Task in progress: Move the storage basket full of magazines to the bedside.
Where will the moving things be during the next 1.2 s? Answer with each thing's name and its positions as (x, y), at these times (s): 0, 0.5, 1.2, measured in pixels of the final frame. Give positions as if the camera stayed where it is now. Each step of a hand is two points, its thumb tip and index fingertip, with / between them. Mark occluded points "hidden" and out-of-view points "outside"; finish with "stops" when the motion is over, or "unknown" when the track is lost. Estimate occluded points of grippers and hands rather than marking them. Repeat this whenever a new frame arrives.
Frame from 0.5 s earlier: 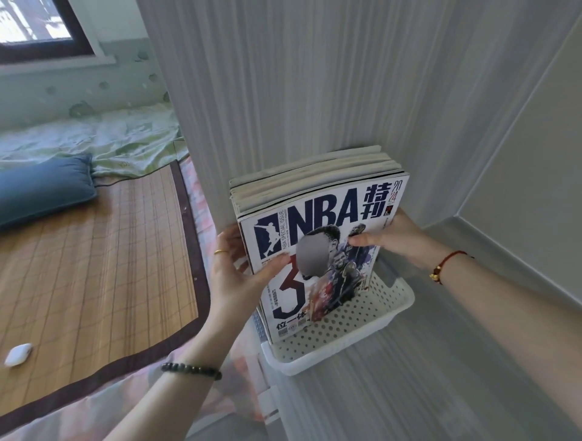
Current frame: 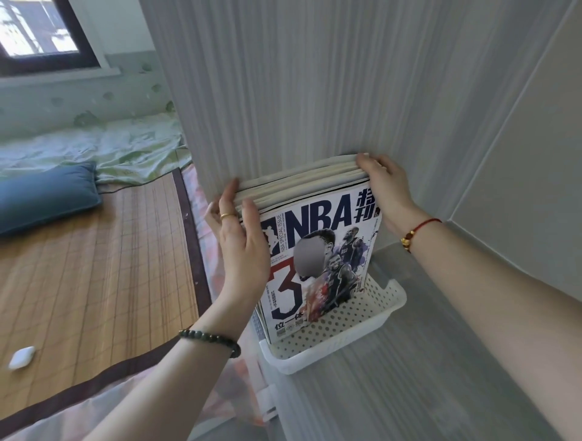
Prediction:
left hand: (248, 199)/(237, 178) (258, 225)/(224, 196) (244, 283)/(273, 267)
right hand: (354, 155)/(352, 159) (383, 144)/(368, 154) (405, 226)/(393, 221)

